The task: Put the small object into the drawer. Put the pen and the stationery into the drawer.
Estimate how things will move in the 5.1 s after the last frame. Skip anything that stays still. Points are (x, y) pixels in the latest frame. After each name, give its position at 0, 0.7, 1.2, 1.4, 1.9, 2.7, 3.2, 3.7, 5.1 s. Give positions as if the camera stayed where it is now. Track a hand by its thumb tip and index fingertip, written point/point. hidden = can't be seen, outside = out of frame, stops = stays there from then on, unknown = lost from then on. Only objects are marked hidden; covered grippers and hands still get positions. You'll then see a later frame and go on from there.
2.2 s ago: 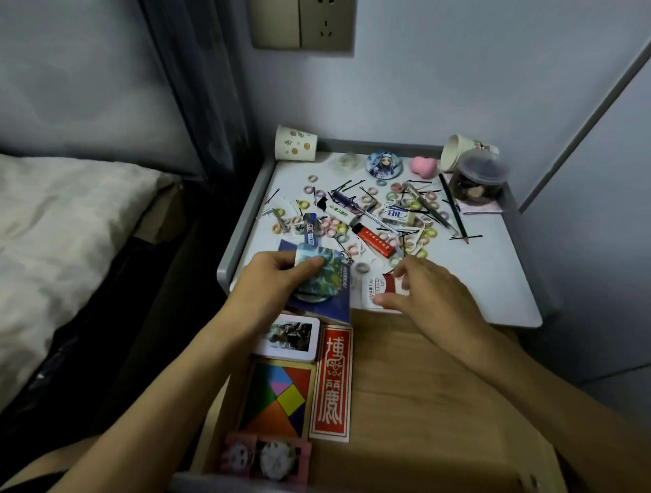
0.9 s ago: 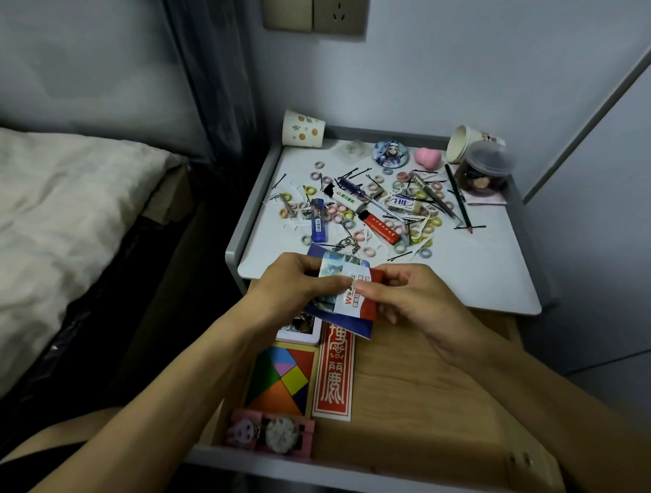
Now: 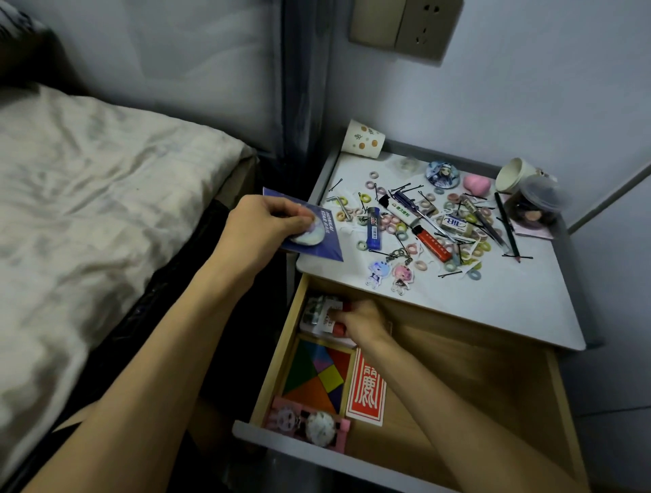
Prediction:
purple packaged badge: (307, 227) (307, 229) (312, 239) (316, 247) (357, 350) (313, 372) stops
red and white card: (334, 318) (359, 320) (345, 319) stops
green pencil: (507, 226) (507, 226) (507, 226) (507, 226) (507, 226) (507, 226) (507, 226) (507, 226) (414, 199)
left hand: (312, 222)/(313, 219) (311, 226)/(313, 223) (315, 240)/(320, 235) (317, 253)/(317, 245) (314, 287)/(300, 284) (329, 291)/(314, 296) (332, 270)/(323, 279) (402, 215)/(402, 215) (435, 195)/(441, 202)
right hand: (327, 315)/(330, 311) (362, 317)/(359, 325) (351, 314)/(355, 328) (361, 296)/(349, 302) (382, 351)/(378, 356) (335, 373)/(345, 382) (365, 347)/(373, 360) (467, 237)/(464, 237) (473, 216)/(474, 218)

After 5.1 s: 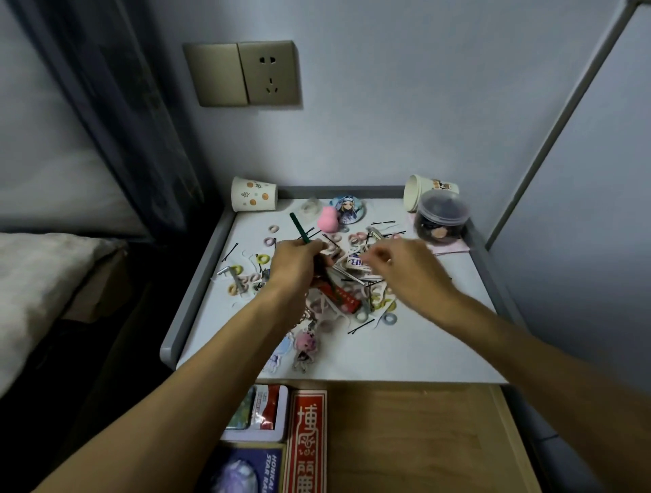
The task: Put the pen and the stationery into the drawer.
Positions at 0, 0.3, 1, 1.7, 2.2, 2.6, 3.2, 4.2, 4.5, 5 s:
green pencil: (310, 249) (263, 290) (234, 311) (266, 330) (294, 361) (308, 376) (415, 337) outside (297, 460) (284, 478)
clear gel pen: (376, 235) (382, 238) (304, 247) (306, 326) (305, 337) (298, 343) (328, 390) (195, 443) (174, 416) (185, 411)
blue-capped pen: (344, 272) (344, 272) (312, 256) (302, 313) (312, 348) (297, 340) (319, 379) (204, 443) (189, 424) (192, 409)
left hand: (317, 246)/(326, 251) (273, 265)/(282, 266) (246, 278)/(248, 281) (297, 291)/(298, 309) (323, 326)/(334, 339) (323, 343)/(327, 353) (348, 387)/(339, 393) (217, 369)/(218, 389) (174, 336)/(182, 366) (177, 347)/(181, 375)
right hand: (367, 256)/(371, 256) (400, 247)/(399, 243) (322, 255)/(330, 262) (296, 325)/(293, 335) (317, 379)/(311, 344) (339, 318)/(328, 322) (428, 268)/(397, 286) outside/(309, 489) (299, 461)/(301, 446) (292, 448)/(295, 458)

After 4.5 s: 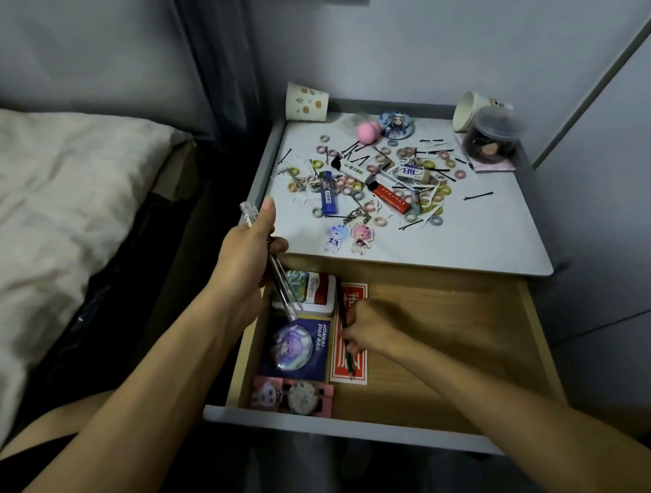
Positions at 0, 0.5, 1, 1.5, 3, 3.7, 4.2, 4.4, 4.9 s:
green pencil: (345, 328) (334, 340) (335, 344) (335, 344) (335, 344) hidden hidden hidden hidden
clear gel pen: (273, 260) (279, 261) (334, 273) (352, 301) hidden (338, 319) stops
blue-capped pen: (280, 272) (279, 264) (329, 273) (304, 249) (333, 276) (349, 308) stops
left hand: (272, 197)/(277, 224) (270, 210)/(275, 232) (342, 243)/(341, 257) (345, 252)/(317, 250) (342, 264)/(328, 274) (284, 281)/(275, 276) (283, 278)/(275, 277) (284, 276)/(276, 276) (321, 237)/(321, 245)
right hand: (346, 330)/(346, 321) (339, 322)/(342, 328) (339, 291)/(341, 289) (348, 303)/(346, 303) (331, 289)/(329, 272) (354, 310)/(353, 301) (348, 302)/(348, 289) (349, 302)/(348, 293) (378, 277)/(371, 273)

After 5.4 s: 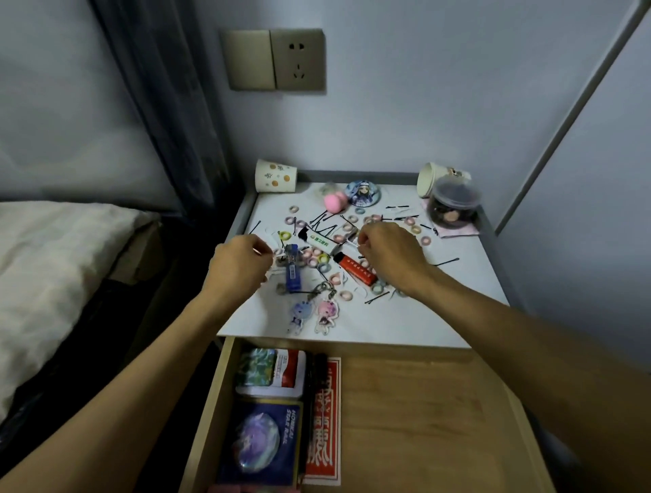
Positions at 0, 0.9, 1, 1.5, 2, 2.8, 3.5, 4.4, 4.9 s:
metal hex key: (259, 245) (264, 227) (263, 227) hidden hidden (313, 286) (297, 266) (343, 314) (343, 329)
metal hex key: hidden hidden hidden hidden (364, 249) (321, 288) (322, 287) (359, 332) (350, 337)
white 2B eraser: (375, 243) (375, 243) (375, 243) (375, 243) (375, 243) (375, 243) (371, 237) (401, 348) (399, 339)
left hand: (267, 253)/(270, 253) (265, 226)/(252, 213) (264, 230)/(253, 216) (261, 265)/(260, 253) (283, 251)/(271, 232) (312, 268)/(327, 280) (301, 270)/(298, 260) (341, 307)/(334, 309) (338, 314)/(341, 319)
right hand: (364, 244)/(365, 247) (361, 226)/(363, 234) (363, 234)/(364, 242) (362, 250)/(366, 252) (372, 253)/(375, 256) (323, 287)/(324, 286) (366, 237)/(373, 223) (355, 322)/(351, 337) (359, 332)/(360, 345)

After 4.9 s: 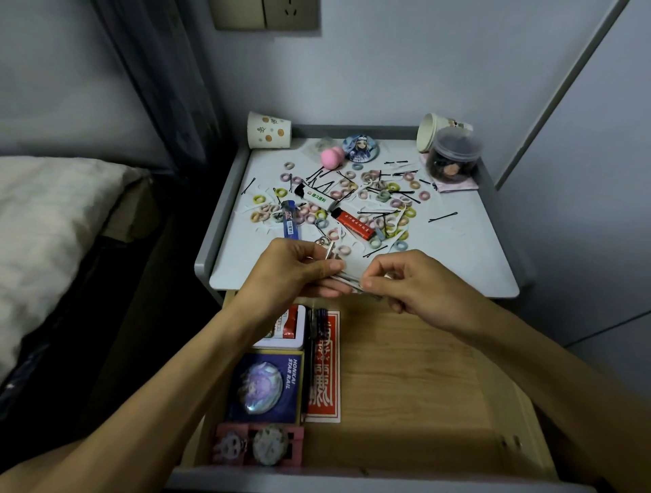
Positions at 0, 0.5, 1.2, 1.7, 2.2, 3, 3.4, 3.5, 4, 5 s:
metal hex key: (344, 276) (344, 276) (340, 317) (374, 334) (371, 324) (368, 337) stops
metal hex key: (351, 284) (350, 282) (345, 321) (378, 336) (374, 325) (371, 335) stops
white 2B eraser: (399, 287) (397, 279) (379, 331) hidden hidden (392, 334) (374, 324) (374, 323) (379, 324) (379, 328)
left hand: (339, 264)/(341, 270) (339, 261)/(339, 270) (331, 300)/(327, 312) (250, 313)/(244, 306) (247, 310)/(242, 300) (257, 311)/(245, 297) (256, 309)/(247, 298) (256, 310)/(247, 299) (256, 308)/(243, 297) (302, 219)/(284, 206)
right hand: (360, 281)/(361, 293) (362, 284)/(367, 289) (349, 338)/(352, 351) (371, 352)/(368, 358) (362, 340)/(367, 348) (381, 342)/(398, 337) (360, 331)/(374, 337) (360, 332)/(377, 335) (355, 332)/(388, 330) (351, 216)/(356, 214)

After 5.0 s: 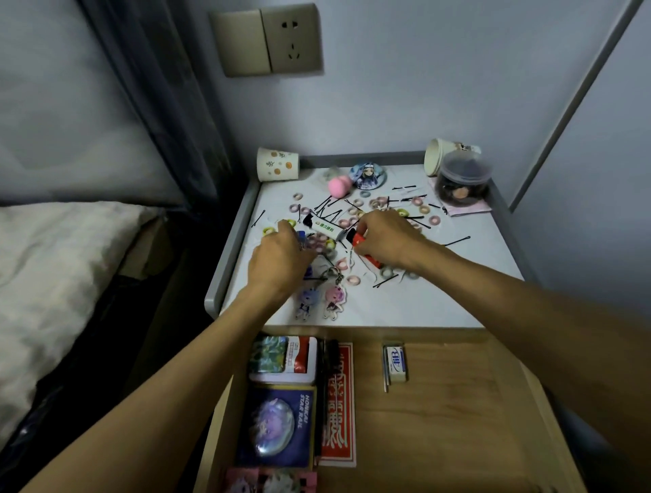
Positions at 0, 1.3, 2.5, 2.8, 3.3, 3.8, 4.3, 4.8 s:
blue pencil lead case: (304, 254) (283, 266) (336, 314) (381, 275) (339, 373) (333, 373) (328, 383) (328, 383)
red lighter: (364, 248) (366, 296) (365, 351) (332, 324) (292, 296) (289, 297) (302, 307) (339, 346)
white lighter: (322, 226) (323, 290) (327, 371) (310, 314) (272, 290) (272, 291) (283, 299) (318, 329)
left hand: (311, 250)/(293, 238) (328, 257)/(333, 271) (369, 349)/(372, 336) (325, 322)/(327, 313) (291, 295)/(290, 290) (291, 298)/(288, 294) (304, 308)/(300, 307) (340, 349)/(331, 347)
right hand: (360, 245)/(365, 242) (329, 296)/(331, 313) (335, 304)/(332, 297) (395, 252)/(384, 250) (348, 373)/(352, 369) (346, 371)/(348, 371) (347, 365)/(348, 369) (343, 341)/(333, 350)

